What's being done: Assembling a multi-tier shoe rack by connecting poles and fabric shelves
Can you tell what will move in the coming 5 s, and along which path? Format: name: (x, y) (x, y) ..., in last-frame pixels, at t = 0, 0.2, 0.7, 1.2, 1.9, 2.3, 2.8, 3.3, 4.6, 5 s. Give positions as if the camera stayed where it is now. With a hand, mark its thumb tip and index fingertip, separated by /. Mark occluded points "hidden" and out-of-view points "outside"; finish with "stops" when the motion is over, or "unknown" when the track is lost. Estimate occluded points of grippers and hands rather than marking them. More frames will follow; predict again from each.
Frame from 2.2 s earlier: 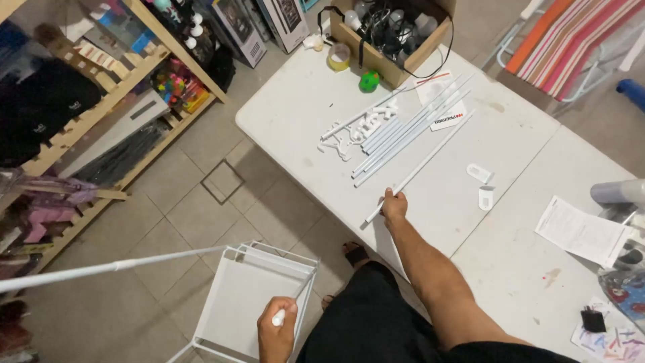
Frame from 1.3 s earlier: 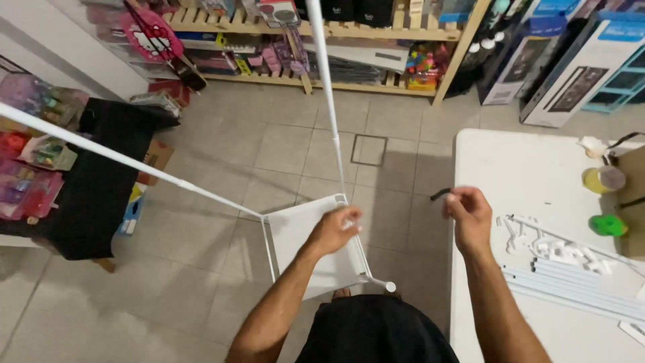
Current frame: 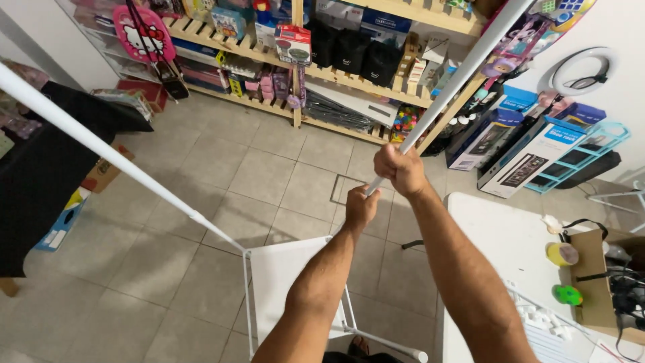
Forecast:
white multi-tier shoe rack: (292, 292) (291, 296) (294, 297) (303, 294) (322, 298) (305, 288) (305, 288) (295, 296) (291, 291) (292, 282)
white metal pole: (451, 89) (465, 91) (465, 101) (568, 207) outside outside hidden hidden hidden hidden
white metal pole: (91, 140) (91, 140) (91, 140) (91, 140) (91, 140) (91, 140) (91, 140) (179, 125) (265, 102) (554, 297)
white metal pole: (351, 212) (348, 219) (351, 219) (353, 219) (355, 219) (364, 210) stops
small white plastic pole connector: hidden hidden hidden (365, 198) (379, 187) stops
left hand: (381, 190)/(379, 194) (380, 189)/(376, 190) (384, 198)/(379, 206) (373, 195)/(369, 203) (348, 208)/(341, 198) (295, 313)/(286, 308) (269, 305)/(265, 298) (229, 195)/(218, 189) (229, 208)/(221, 203) (222, 275)/(218, 270)
right hand: (389, 144)/(397, 165) (389, 155)/(380, 170) (393, 149)/(404, 174) (515, 221)/(509, 237) outside outside (511, 315)/(511, 315) (264, 215)/(263, 178) (332, 102)/(330, 97) (540, 282)/(517, 291)

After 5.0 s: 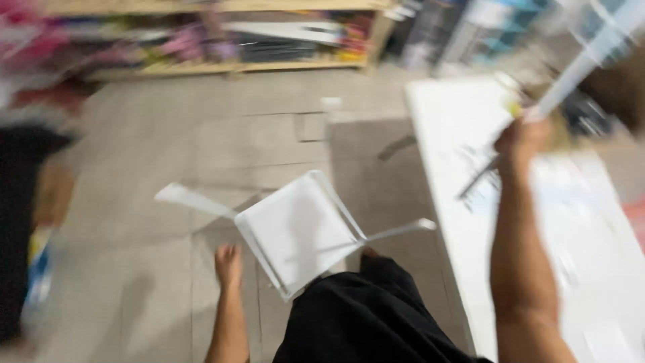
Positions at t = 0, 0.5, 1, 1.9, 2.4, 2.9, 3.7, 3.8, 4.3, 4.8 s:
white multi-tier shoe rack: (300, 232) (300, 232) (300, 232) (314, 221) (314, 224) (315, 227) (314, 227) (312, 226) (314, 229) (311, 237)
white metal pole: (549, 101) (560, 215) (550, 187) hidden hidden hidden hidden hidden hidden hidden
white metal pole: (391, 233) (391, 233) (391, 233) hidden hidden hidden (427, 217) (426, 214) (414, 231) (414, 231)
white metal pole: (345, 127) (345, 127) (345, 127) (345, 127) (345, 127) (345, 127) (345, 127) (345, 127) (344, 132) (339, 144)
small white plastic pole connector: (425, 224) (425, 224) (425, 224) (440, 190) hidden hidden hidden hidden hidden hidden
small white plastic pole connector: (331, 104) (331, 104) (331, 104) (331, 104) (331, 104) (331, 104) (331, 104) (331, 104) (331, 104) (349, 97)
left hand: (236, 246)/(229, 245) (320, 249)/(317, 250) (374, 246)/(367, 248) (430, 207)/(428, 206) unknown
right hand: (519, 115)/(503, 132) (510, 230)/(504, 237) (508, 206)/(519, 210) (434, 184)/(445, 201) unknown

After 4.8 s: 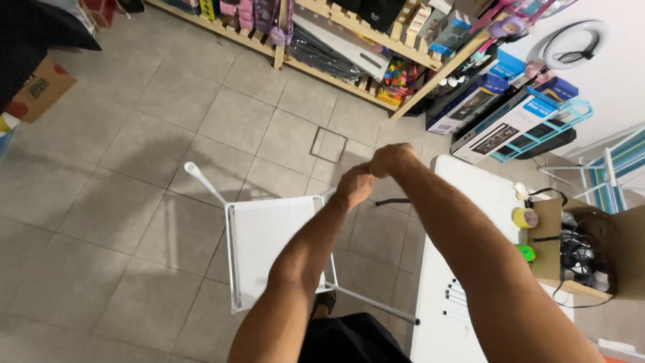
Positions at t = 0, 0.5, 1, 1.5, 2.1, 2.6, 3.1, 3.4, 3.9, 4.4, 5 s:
white metal pole: (348, 184) (346, 181) (345, 180) (343, 179) (349, 182) (355, 185) (359, 180) (381, 173) stops
small white plastic pole connector: (397, 151) (400, 153) (399, 146) (397, 145) (401, 147) hidden hidden hidden (486, 326) (472, 282) hidden
left hand: (364, 183)/(365, 182) (364, 177)/(368, 182) (368, 173)/(368, 178) (366, 176)/(369, 179) (370, 182)/(373, 182) (378, 189)/(381, 181) (368, 181)/(360, 159) (311, 252)/(310, 248) (375, 279)/(375, 274) (516, 337)/(518, 330) (508, 319)/(505, 313)
right hand: (374, 167)/(381, 168) (381, 172)/(387, 174) (383, 168)/(387, 169) (380, 169)/(385, 171) (386, 171)/(392, 175) (391, 176)/(402, 181) (441, 162)/(428, 153) (494, 289)/(491, 285) (504, 323)/(498, 321) (490, 285)/(477, 283) (502, 299)/(498, 300)

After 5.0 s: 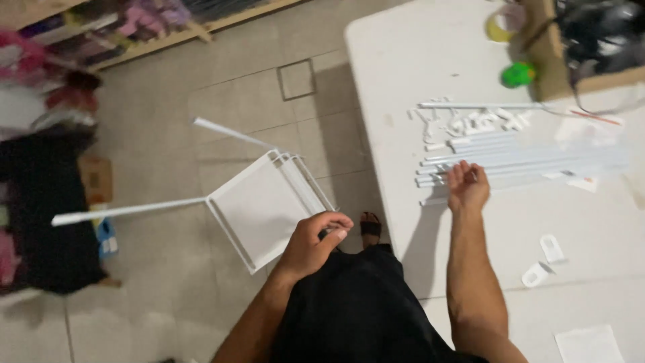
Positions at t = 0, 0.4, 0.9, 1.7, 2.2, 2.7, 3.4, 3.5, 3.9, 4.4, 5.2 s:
white multi-tier shoe rack: (270, 210) (270, 210) (270, 210) (269, 211) (263, 212) (262, 216) (261, 216) (267, 213) (261, 215) (264, 214) (246, 218)
small white plastic pole connector: (66, 219) (66, 219) (66, 219) hidden hidden hidden hidden hidden hidden hidden (92, 218)
left hand: (345, 230)/(350, 222) (255, 223)/(261, 215) (101, 230)/(93, 226) (124, 212)/(127, 212) (114, 206)/(121, 211) (119, 209)/(122, 209) (126, 208)/(129, 208) (137, 202)/(141, 206) (131, 208)/(133, 214) (134, 207)/(135, 204) (108, 207)/(107, 201)
right hand: (477, 163)/(471, 166) (432, 161)/(431, 155) (126, 203)/(131, 192) (102, 212)/(113, 202) (120, 192)/(127, 185) (97, 216)/(109, 207) (94, 208)/(105, 200) (101, 211)/(111, 203) (104, 212)/(117, 205) (96, 217)/(107, 213) (100, 233)/(97, 228)

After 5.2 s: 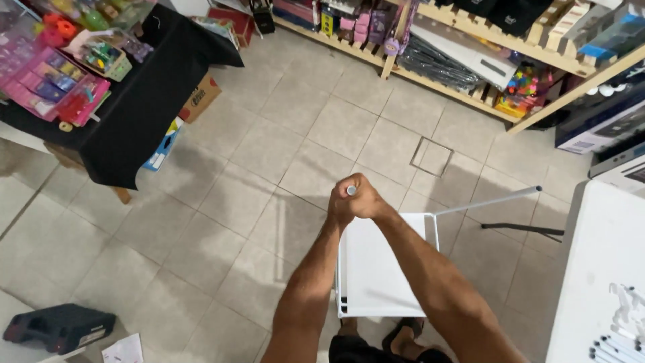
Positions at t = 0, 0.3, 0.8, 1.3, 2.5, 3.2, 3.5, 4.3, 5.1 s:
white multi-tier shoe rack: (388, 264) (390, 269) (388, 269) (396, 269) (384, 262) (384, 262) (384, 262) (385, 257) (410, 263)
white metal pole: (536, 360) (536, 360) (536, 360) (536, 360) (536, 360) (536, 360) (536, 360) (527, 360) outside
small white plastic pole connector: (351, 190) (353, 198) (351, 194) (363, 199) hidden outside outside hidden hidden
left hand: (354, 186)/(359, 181) (326, 216)/(330, 216) (304, 233)/(304, 239) (363, 200)/(360, 211) (351, 265)/(344, 258) (450, 330)/(442, 324) (483, 351)/(475, 339) (497, 351)/(493, 343) (490, 362)/(489, 348)
right hand: (336, 205)/(350, 202) (332, 200)/(342, 196) (333, 205)/(346, 205) (342, 195)/(355, 200) outside outside outside (551, 353)/outside outside

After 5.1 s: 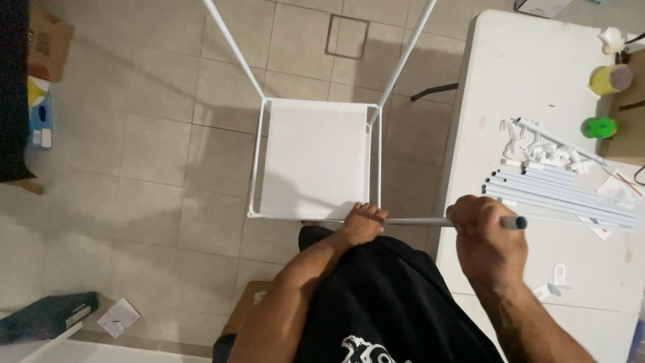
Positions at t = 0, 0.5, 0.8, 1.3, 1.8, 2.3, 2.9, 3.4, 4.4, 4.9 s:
white multi-tier shoe rack: (316, 161) (277, 98) (281, 125) (264, 143) (233, 131) (249, 146) (258, 152) (281, 80) (266, 146) (221, 150)
white metal pole: (448, 222) (534, 108) (528, 87) outside (491, 253) hidden hidden hidden hidden hidden
white metal pole: (407, 52) (407, 52) (407, 52) (407, 52) (407, 52) (407, 52) (407, 81) (613, 116) outside outside
left hand: (383, 229)/(383, 216) (350, 180)/(357, 162) (352, 190)/(344, 187) (326, 220)/(322, 216) (314, 208)/(309, 202) (331, 230)/(329, 224) (285, 225)/(277, 213) (333, 180)/(323, 184) (381, 228)/(365, 225) (284, 228)/(265, 232)
right hand: (458, 206)/(470, 239) (519, 112)/(489, 122) (494, 100)/(460, 139) outside (487, 250)/(496, 256) (494, 198)/(500, 194) (354, 148)/(354, 161) (405, 143)/(388, 173) (551, 176)/(512, 195) (557, 211)/(551, 215)

